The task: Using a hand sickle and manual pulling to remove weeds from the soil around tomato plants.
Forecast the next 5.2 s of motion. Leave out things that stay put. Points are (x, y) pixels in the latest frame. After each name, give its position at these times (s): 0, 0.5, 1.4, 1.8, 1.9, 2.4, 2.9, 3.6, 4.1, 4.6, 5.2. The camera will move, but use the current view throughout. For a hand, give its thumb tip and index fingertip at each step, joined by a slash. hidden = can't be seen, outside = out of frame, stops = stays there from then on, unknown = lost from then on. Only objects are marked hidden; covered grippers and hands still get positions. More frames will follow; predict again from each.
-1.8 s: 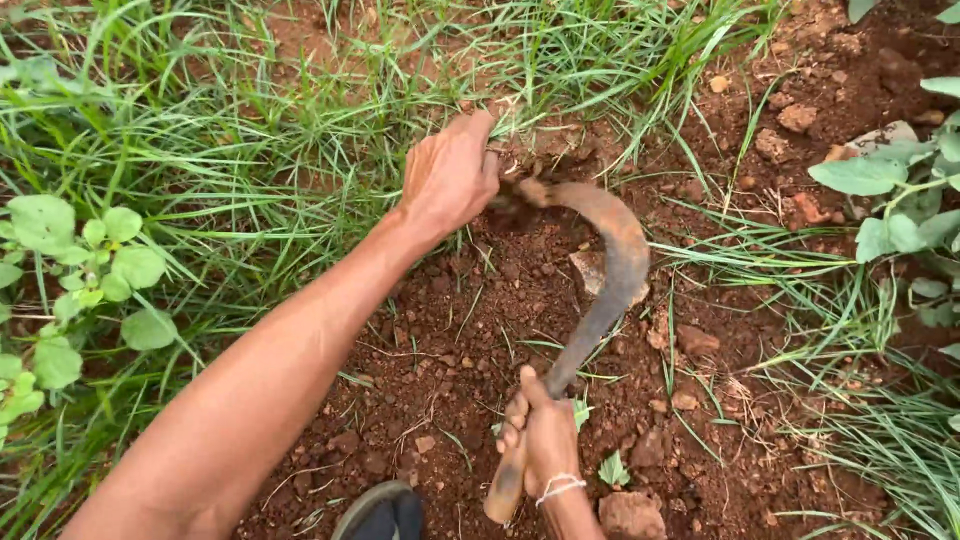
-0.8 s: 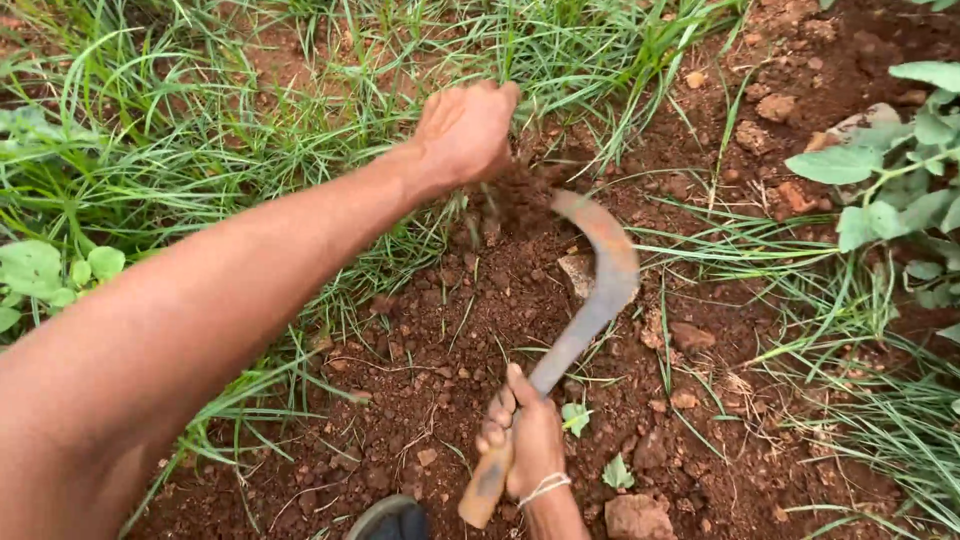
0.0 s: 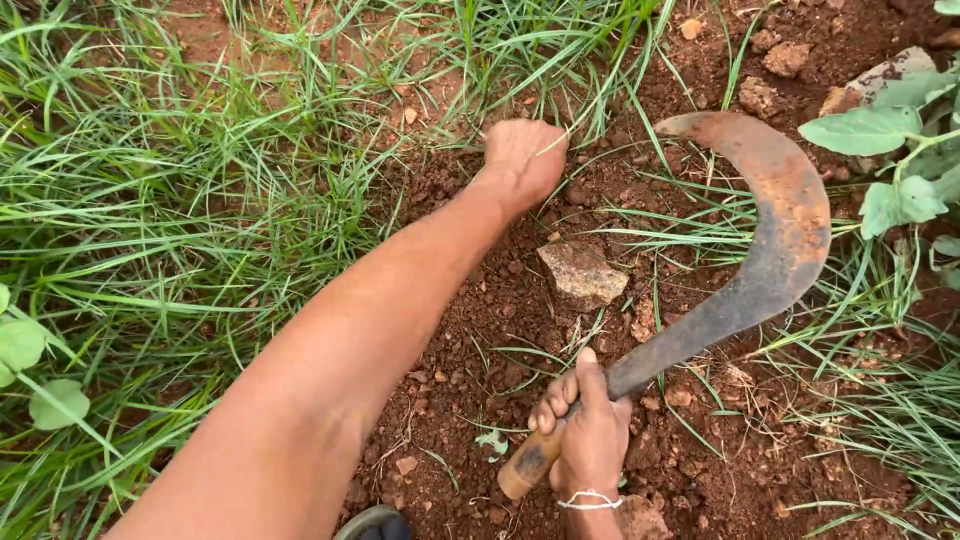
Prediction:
rusty sickle with wooden handle: (717, 315) (728, 321) (719, 326) (727, 341) (512, 385) (758, 353) (595, 364) (813, 446) (672, 391) (528, 370) (485, 416)
bunch of grass weeds: (540, 132) (481, 65) (499, 142) (407, 68) (413, 117) (434, 189) (475, 179) (483, 362) (373, 196) (386, 247) (386, 295)
left hand: (546, 151)/(542, 166) (462, 89)/(480, 70) (470, 162)/(472, 163) (386, 87)/(385, 93) (391, 137)/(407, 116) (398, 221)/(415, 206) (444, 202)/(468, 179) (456, 371)/(454, 354) (336, 218)/(329, 213) (375, 281)/(371, 271) (358, 303)/(363, 298)
right hand: (593, 354)/(578, 396) (596, 355)/(582, 400) (595, 366)/(581, 411) (569, 370)/(549, 410) (452, 450)/(462, 490) (579, 354)/(560, 387) (512, 417)/(511, 464) (706, 399)/(657, 438) (551, 432)/(541, 486) (483, 443)/(484, 486) (435, 474)/(445, 512)

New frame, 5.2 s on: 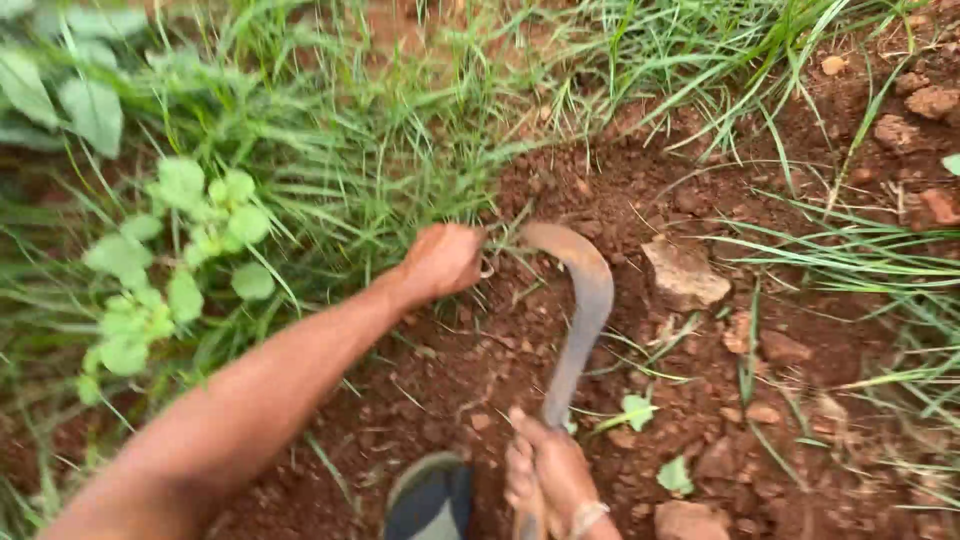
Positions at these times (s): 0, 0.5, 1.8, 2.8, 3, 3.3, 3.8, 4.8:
rusty sickle with wooden handle: (574, 357) (586, 333) (646, 399) (652, 379) (724, 359) (715, 331) (584, 354) (895, 336)
bunch of grass weeds: (495, 240) (455, 207) (494, 176) (527, 179) (556, 209) (556, 259) (493, 161) (491, 227)
left hand: (471, 243)/(475, 241) (438, 218)/(424, 214) (474, 199)/(486, 159) (485, 209)/(507, 160) (510, 231)/(535, 214) (529, 268)/(516, 279) (467, 189)/(482, 158) (456, 238)/(452, 236)
right hand: (521, 399)/(526, 434) (571, 379)/(567, 405) (599, 467)/(612, 502) (594, 440)/(612, 481) (641, 418)/(653, 458) (653, 388)/(664, 431) (555, 401)/(566, 426) (722, 292)/(704, 334)

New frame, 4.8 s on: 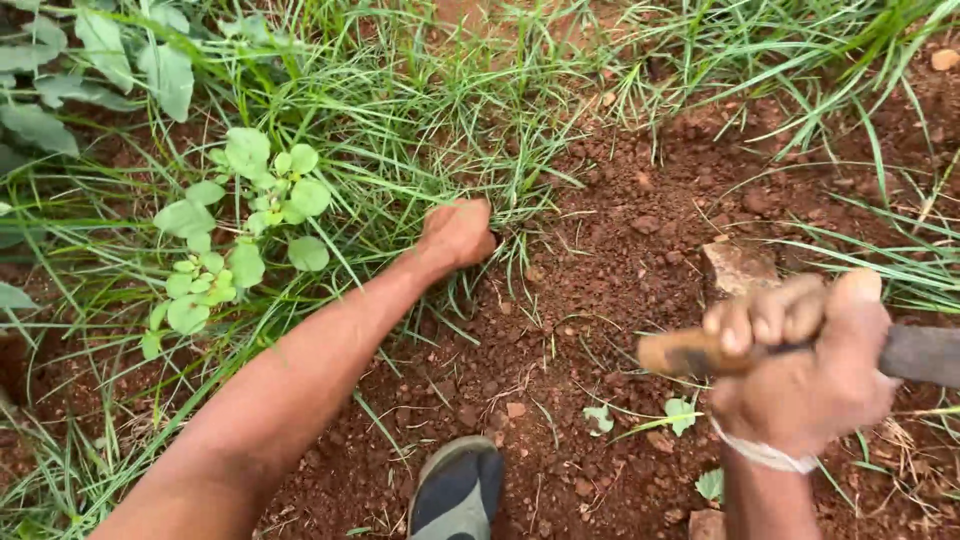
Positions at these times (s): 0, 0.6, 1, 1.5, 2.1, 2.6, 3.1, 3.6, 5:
rusty sickle with wooden handle: (922, 354) (874, 357) (583, 346) (576, 340) (618, 356) (653, 371) (766, 300) (722, 301) (705, 233)
bunch of grass weeds: (507, 225) (499, 234) (469, 257) (461, 222) (440, 204) (471, 296) (537, 262) (536, 314) (367, 240)
left hand: (472, 234)/(467, 232) (465, 249)/(456, 247) (437, 265)/(427, 264) (432, 248)/(425, 229) (400, 227)/(391, 226) (421, 332)/(418, 325) (498, 271)/(505, 231) (495, 331)/(497, 290) (375, 252)/(342, 225)
right hand: (744, 301)/(723, 342) (706, 306)/(677, 348) (552, 411)/(564, 448) (558, 398)/(564, 424) (776, 307)/(793, 340) (619, 462)/(651, 490) (666, 384)/(678, 412) (647, 379)/(656, 408) (602, 338)/(609, 378)

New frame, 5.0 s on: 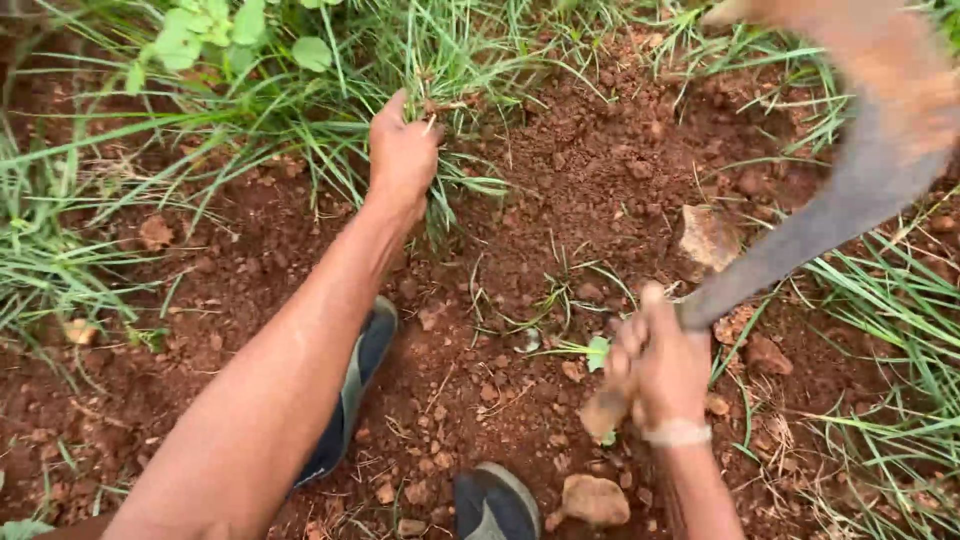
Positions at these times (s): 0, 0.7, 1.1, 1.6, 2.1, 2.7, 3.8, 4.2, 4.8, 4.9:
rusty sickle with wooden handle: (802, 240) (915, 236) (696, 341) (721, 303) (587, 276) (579, 286) (738, 311) (717, 299) (587, 330) (655, 303)
bunch of grass weeds: (432, 117) (424, 107) (499, 116) (589, 178) (515, 188) (509, 171) (559, 183) (544, 197) (519, 229) (541, 211)
left hand: (437, 133)/(411, 90) (418, 134)/(389, 85) (482, 145)/(476, 100) (563, 177)/(545, 184) (479, 173)/(480, 160) (476, 161)/(470, 168) (539, 162)/(535, 143) (505, 187)/(496, 195) (491, 210)/(503, 180) (499, 194)/(494, 192)
right hand: (638, 309)/(630, 349) (812, 192)/(770, 244) (604, 402)/(611, 441) (632, 357)/(631, 397) (563, 336)/(564, 359) (535, 344)/(537, 364) (632, 358)/(632, 391) (632, 350)/(631, 391) (538, 388)/(550, 428) (579, 364)/(585, 403)

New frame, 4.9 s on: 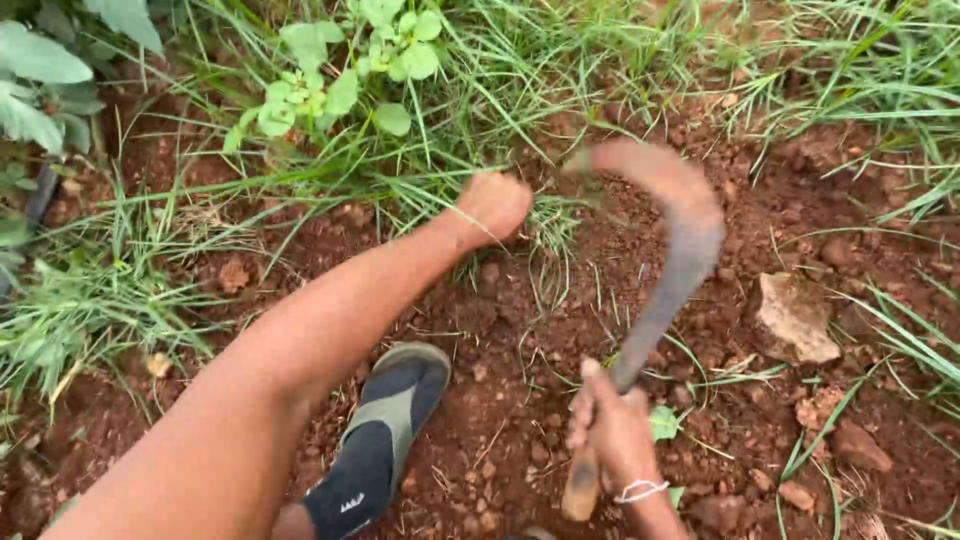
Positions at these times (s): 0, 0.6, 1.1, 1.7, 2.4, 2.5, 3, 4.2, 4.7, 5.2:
rusty sickle with wooden handle: (660, 310) (658, 302) (652, 316) (560, 295) (549, 327) (579, 328) (743, 297) (565, 264) (679, 226) (752, 236)
bunch of grass weeds: (550, 225) (555, 212) (567, 299) (479, 224) (488, 227) (503, 224) (503, 277) (476, 277) (513, 200) (523, 201)
left hand: (510, 209)/(505, 208) (520, 192)/(511, 173) (503, 263)/(502, 256) (455, 219)/(446, 219) (438, 220)/(440, 217) (434, 216)/(434, 214) (454, 256)/(468, 241) (448, 253)/(446, 239) (484, 177)/(482, 165) (488, 175)/(480, 176)
right hand: (585, 372)/(591, 410) (592, 355)/(596, 393) (597, 369)/(599, 408) (534, 354)/(545, 393) (515, 384)/(512, 404) (511, 396)/(522, 427) (635, 360)/(641, 394) (540, 313)/(546, 342) (585, 301)/(574, 314) (587, 316)/(581, 327)

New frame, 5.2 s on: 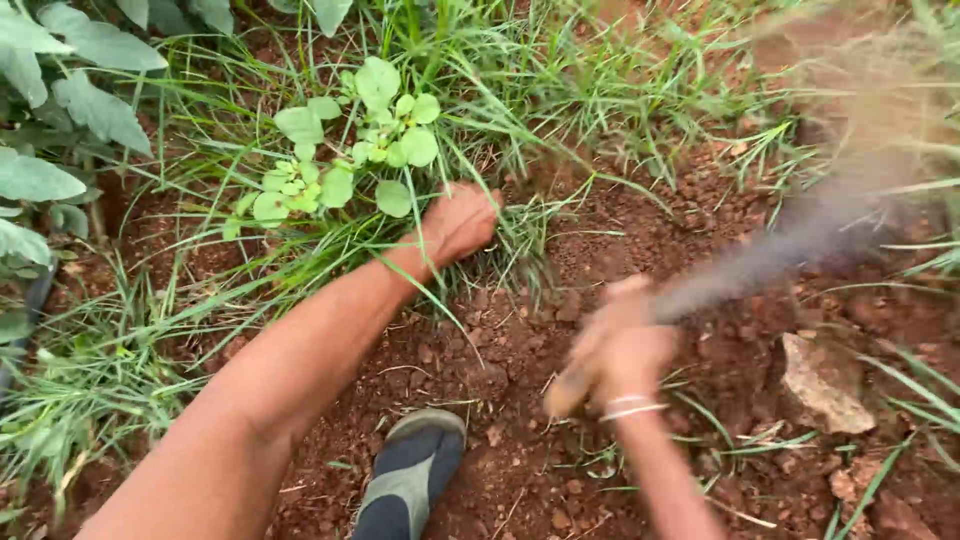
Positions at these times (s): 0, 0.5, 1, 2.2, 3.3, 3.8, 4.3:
rusty sickle with wooden handle: (750, 267) (831, 332) (716, 337) (494, 383) (708, 296) (708, 272) (492, 338)
bunch of grass weeds: (522, 235) (487, 285) (528, 227) (422, 309) (504, 239) (545, 338) (448, 257)
left hand: (486, 213)/(478, 214) (453, 256)/(443, 256) (499, 197)/(491, 190) (382, 286)/(365, 276) (483, 214)/(473, 217) (499, 301)/(493, 301) (428, 225)/(422, 237)
right hand: (589, 350)/(584, 362) (672, 317)/(659, 356) (613, 402)/(620, 439) (497, 441)/(505, 476) (686, 375)/(717, 421) (617, 338)/(628, 380) (473, 374)/(472, 397)

